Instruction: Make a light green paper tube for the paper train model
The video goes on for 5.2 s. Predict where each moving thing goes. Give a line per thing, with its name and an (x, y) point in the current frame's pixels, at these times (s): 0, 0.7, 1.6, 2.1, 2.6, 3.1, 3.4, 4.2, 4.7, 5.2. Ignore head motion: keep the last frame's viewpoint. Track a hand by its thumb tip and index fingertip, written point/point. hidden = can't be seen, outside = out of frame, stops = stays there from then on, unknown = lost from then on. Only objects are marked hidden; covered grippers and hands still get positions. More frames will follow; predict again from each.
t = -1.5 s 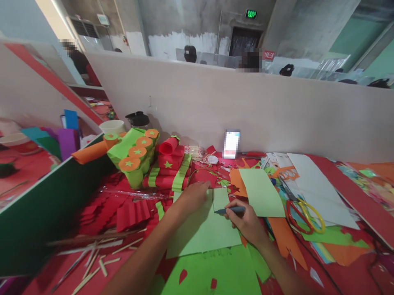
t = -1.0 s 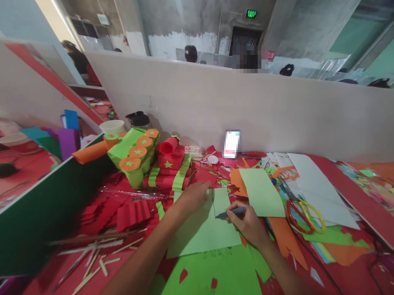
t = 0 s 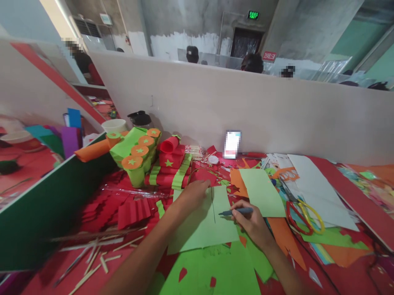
light green paper sheet: (202, 223) (202, 223) (203, 222) (203, 222) (202, 222) (204, 224) (200, 220) (201, 242) stops
blue marker pen: (236, 211) (232, 217) (232, 219) (233, 224) (233, 227) (267, 196) (260, 195) (248, 199) (246, 200) (255, 200)
left hand: (202, 195)/(208, 192) (202, 194)/(207, 192) (202, 194)/(207, 191) (202, 194)/(208, 191) (201, 194)/(208, 191) (206, 196)/(211, 192) (202, 188)/(207, 187) (203, 203)/(209, 204) (207, 201)/(209, 204) (232, 206)/(235, 201)
right hand: (232, 212)/(231, 214) (229, 216)/(229, 220) (229, 219)/(231, 224) (229, 223)/(230, 228) (229, 227)/(230, 231) (264, 200)/(256, 193) (254, 202)/(249, 199) (250, 213)/(249, 218) (249, 212)/(246, 215) (242, 209)/(246, 212)

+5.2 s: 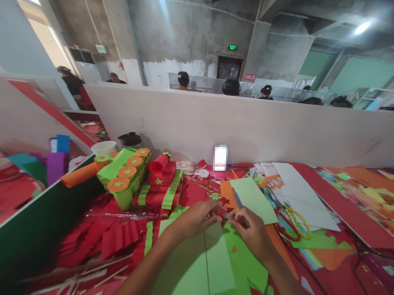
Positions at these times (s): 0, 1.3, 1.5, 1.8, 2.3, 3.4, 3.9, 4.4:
light green paper sheet: (194, 261) (194, 261) (194, 261) (194, 261) (195, 257) (221, 219) (234, 195) (230, 197)
blue marker pen: (242, 211) (233, 215) (233, 216) (232, 218) hidden hidden hidden hidden
left hand: (221, 219)/(224, 214) (217, 210)/(217, 209) (217, 212)/(217, 211) (216, 211)/(215, 210) (192, 220)/(199, 214) (196, 185)/(198, 188) (223, 225)/(230, 202) (224, 210)/(224, 231)
right hand: (231, 220)/(235, 223) (236, 214)/(229, 213) (236, 215)/(228, 214) (236, 218)/(226, 215) (224, 228)/(218, 219) (241, 206)/(240, 209) (256, 200)/(255, 194) (253, 199)/(251, 197)

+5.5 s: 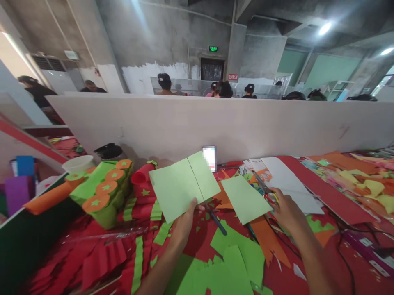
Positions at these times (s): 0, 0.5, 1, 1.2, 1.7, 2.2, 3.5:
light green paper sheet: (184, 185) (171, 183) (155, 180) (146, 178) (164, 179) (176, 181) (180, 183)
red and yellow scissors: (270, 193) (275, 187) (226, 202) (222, 205) (212, 225) (213, 221) (213, 217)
right hand: (275, 204)/(270, 190) (269, 190)/(273, 176) (217, 202)/(216, 189) (214, 199)/(209, 195) (205, 226)/(202, 221) (208, 222)/(204, 218) (208, 219)/(204, 216)

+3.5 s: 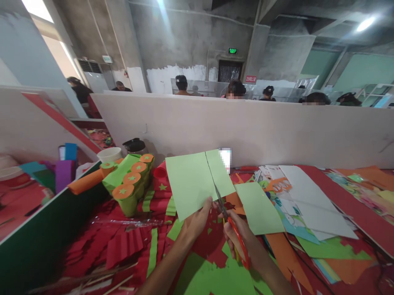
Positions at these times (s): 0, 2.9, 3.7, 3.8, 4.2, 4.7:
light green paper sheet: (198, 182) (208, 186) (208, 223) (202, 224) (198, 239) (200, 240)
red and yellow scissors: (229, 221) (235, 216) (258, 232) (253, 234) (247, 236) (245, 237)
left hand: (211, 199)/(218, 209) (219, 208)/(222, 210) (198, 200)/(202, 176) (201, 210)/(210, 195) (201, 211)/(209, 201) (202, 214)/(210, 199)
right hand: (224, 222)/(219, 219) (231, 215)/(226, 214) (259, 232)/(248, 225) (252, 240)/(242, 233) (247, 242)/(240, 234) (242, 245)/(233, 234)

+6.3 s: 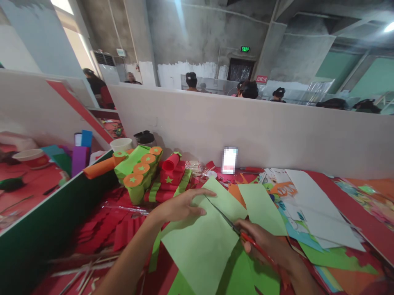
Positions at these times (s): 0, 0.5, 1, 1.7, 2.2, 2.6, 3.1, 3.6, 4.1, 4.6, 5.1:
light green paper sheet: (202, 236) (202, 237) (202, 237) (203, 242) (204, 244) (202, 245) (203, 249) (203, 250) (203, 251) (202, 252) (205, 250)
red and yellow scissors: (244, 235) (243, 235) (243, 234) (243, 235) (243, 235) (242, 236) (238, 238) (238, 237) (236, 237) stops
left hand: (208, 212)/(216, 197) (209, 214)/(218, 197) (209, 214)/(217, 196) (212, 220)/(221, 200) (212, 219)/(221, 199) (210, 212)/(219, 198) (212, 220)/(222, 203) (212, 219)/(221, 201) (214, 223)/(222, 201) (213, 220)/(222, 202) (212, 216)/(220, 201)
right hand: (237, 242)/(233, 238) (237, 242)/(234, 238) (235, 239)/(232, 237) (236, 244)/(233, 239) (234, 241)/(235, 239) (234, 243)/(233, 240) (232, 247)/(226, 238) (230, 242)/(228, 240) (227, 244)/(228, 241) (225, 244)/(228, 242) (224, 244)/(227, 244)

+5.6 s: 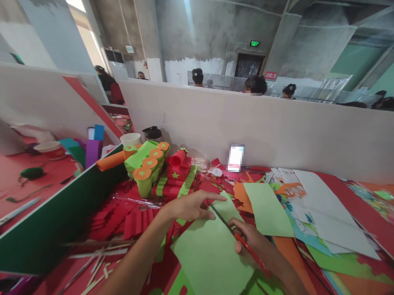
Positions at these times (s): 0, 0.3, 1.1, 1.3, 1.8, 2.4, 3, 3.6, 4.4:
light green paper sheet: (211, 252) (210, 252) (212, 253) (212, 254) (208, 251) (215, 252) (204, 252) (227, 242) (228, 239)
red and yellow scissors: (238, 238) (237, 236) (236, 237) (236, 236) (242, 236) (288, 205) (291, 210) (302, 220) (302, 220)
light green paper strip: hidden hidden hidden hidden (232, 208) (246, 227) (239, 237) stops
left hand: (218, 219)/(227, 201) (218, 218)/(227, 200) (218, 221)/(227, 201) (218, 221)/(227, 199) (215, 219)/(224, 196) (217, 218)/(227, 203) (210, 216)/(222, 201) (220, 213)/(215, 218) (226, 213)/(227, 212)
right hand: (229, 239)/(226, 237) (225, 240)/(226, 238) (224, 242)/(226, 239) (224, 243)/(227, 239) (235, 243)/(235, 239) (284, 208)/(284, 198) (280, 209)/(275, 201) (236, 216)/(232, 207) (235, 220)/(235, 205)

